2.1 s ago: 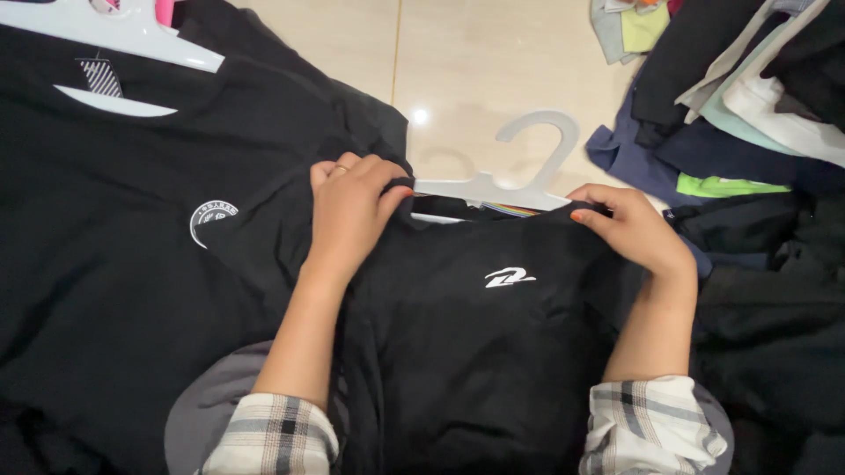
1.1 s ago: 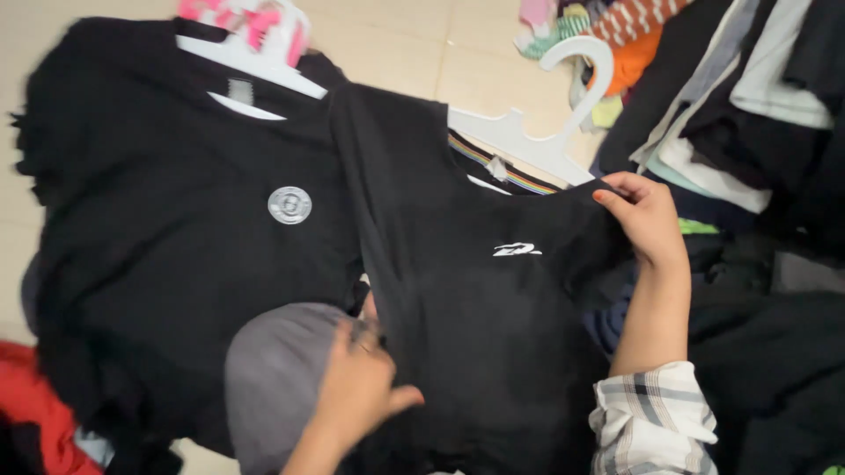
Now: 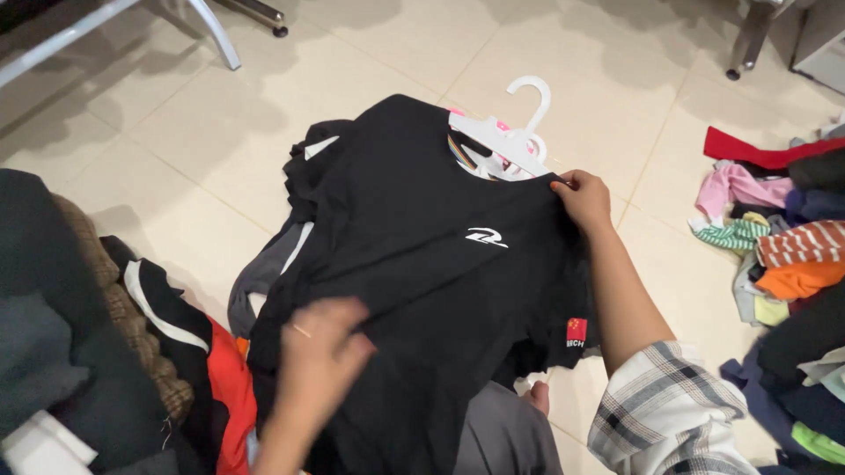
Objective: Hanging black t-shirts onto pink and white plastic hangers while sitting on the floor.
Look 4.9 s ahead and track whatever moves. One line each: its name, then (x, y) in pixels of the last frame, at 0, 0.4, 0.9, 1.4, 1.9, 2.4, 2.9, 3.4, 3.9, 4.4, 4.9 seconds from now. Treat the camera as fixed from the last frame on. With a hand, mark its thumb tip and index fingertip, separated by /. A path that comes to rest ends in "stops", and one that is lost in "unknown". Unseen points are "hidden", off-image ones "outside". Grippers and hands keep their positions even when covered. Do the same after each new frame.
black t-shirt with white logo: (416, 284) (398, 286) (382, 311) (392, 312) (412, 296) (430, 295) stops
white plastic hanger: (502, 142) (477, 148) stops
left hand: (368, 351)/(363, 315) (399, 438)/(407, 427) (379, 382)/(383, 351) (398, 337)/(386, 300) (397, 331)/(388, 293) (442, 297)/(427, 256) outside outside outside outside (794, 470)/outside
right hand: (559, 188)/(560, 185) (494, 272)/(503, 231) (513, 313)/(539, 290) (557, 313)/(569, 283) (466, 332)/(481, 294) (678, 415)/(713, 379) outside outside outside outside outside

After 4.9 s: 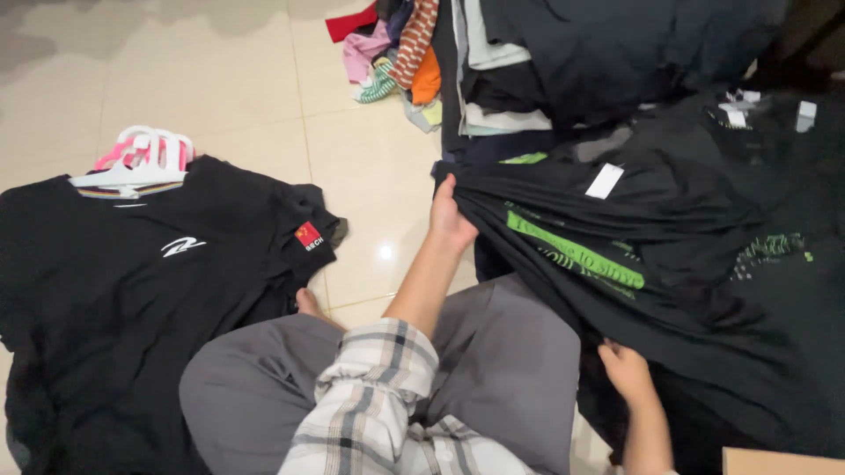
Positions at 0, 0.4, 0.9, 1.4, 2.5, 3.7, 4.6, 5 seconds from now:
black t-shirt with green text: (594, 264) (462, 286) (389, 295) (394, 313) (390, 312) (591, 391) stops
left hand: (452, 176)/(477, 172) (334, 150)/(350, 155) (267, 186)/(256, 198) (375, 271)/(356, 248) (423, 327)/(415, 293) outside outside outside
right hand: (608, 349)/(612, 348) (518, 411)/(491, 369) outside (400, 283)/(403, 269) (437, 297)/(445, 280) outside outside outside

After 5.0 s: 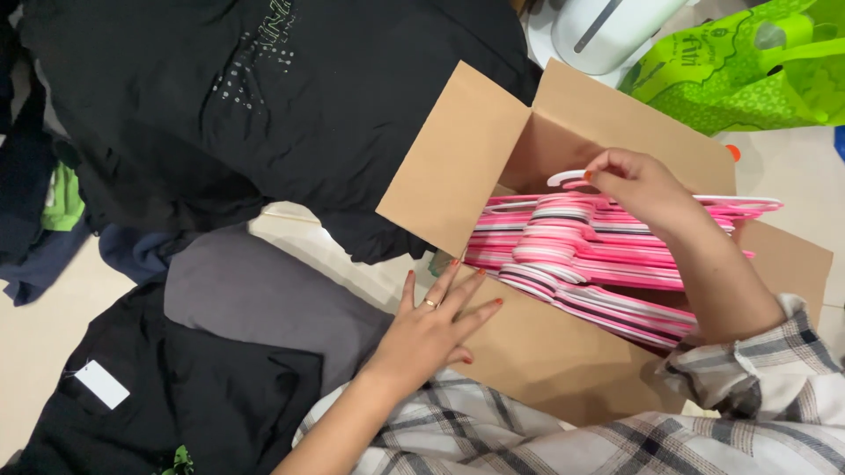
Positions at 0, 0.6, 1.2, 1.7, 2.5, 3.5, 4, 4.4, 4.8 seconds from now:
white plastic hanger: (634, 201) (663, 176) (666, 205) (615, 201) (615, 201) hidden hidden hidden hidden
pink plastic hanger: hidden hidden (640, 187) (639, 203) (727, 128) (179, 434) (63, 460) outside outside
left hand: (468, 360)/(496, 300) (484, 367)/(500, 317) (486, 361)/(497, 312) (487, 363)/(496, 312) (483, 353)/(495, 287) outside outside outside (3, 455)/outside
right hand: (594, 177)/(587, 181) (632, 134)/(633, 131) (642, 136)/(637, 129) (613, 194)/(607, 178) (805, 65)/(770, 56) (127, 343)/(111, 345) (64, 387)/(58, 391) outside outside

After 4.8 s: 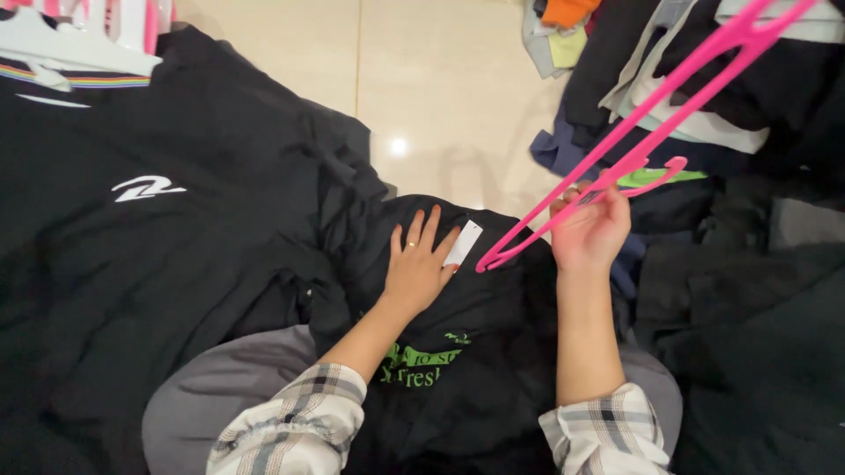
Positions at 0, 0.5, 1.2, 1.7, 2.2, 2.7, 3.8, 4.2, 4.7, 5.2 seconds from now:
black t-shirt with green text: (442, 350) (447, 366) (454, 359) (462, 355) (461, 361) (461, 364) (450, 349) (358, 321) (229, 263) (230, 237)
pink plastic hanger: (640, 139) (605, 143) (524, 200) (540, 214) (521, 231) (495, 220) (480, 246) (236, 186) (100, 105) (104, 40)
left hand: (454, 268)/(455, 231) (462, 224)/(455, 210) (401, 186)/(395, 172) (414, 186)/(416, 170) (453, 225)/(447, 215) (412, 212)/(405, 209) (375, 424)/(338, 334) (191, 399)/(183, 377) outside (76, 405)/(20, 395)
right hand: (616, 185)/(603, 186) (603, 177)/(604, 175) (586, 188)/(587, 183) (592, 207)/(587, 198) (563, 221)/(555, 207) (612, 250)/(597, 230) (594, 276)/(581, 267) (398, 213)/(387, 201) (266, 134)/(263, 125) (243, 70)/(238, 63)

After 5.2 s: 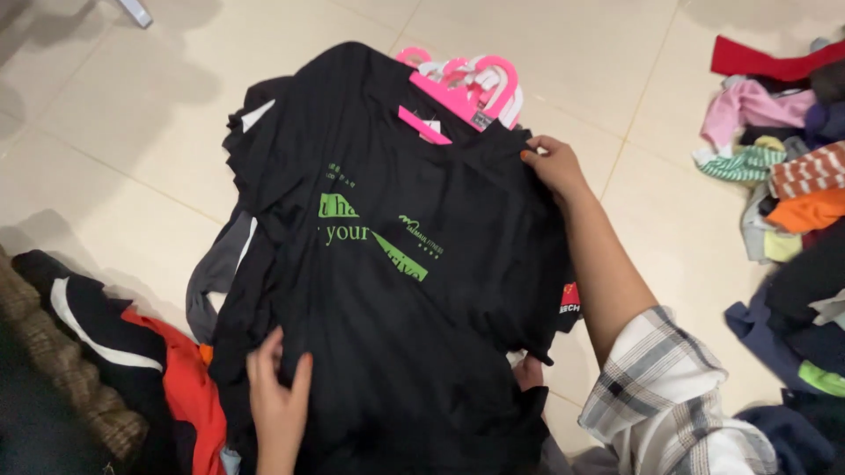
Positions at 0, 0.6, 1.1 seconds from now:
pink plastic hanger: (449, 106) (447, 110) (460, 127)
left hand: (308, 360)/(279, 332) (317, 393)/(299, 379) (316, 389)/(297, 376)
right hand: (526, 157)/(524, 151) (509, 178)/(515, 153) (518, 194)/(530, 172)

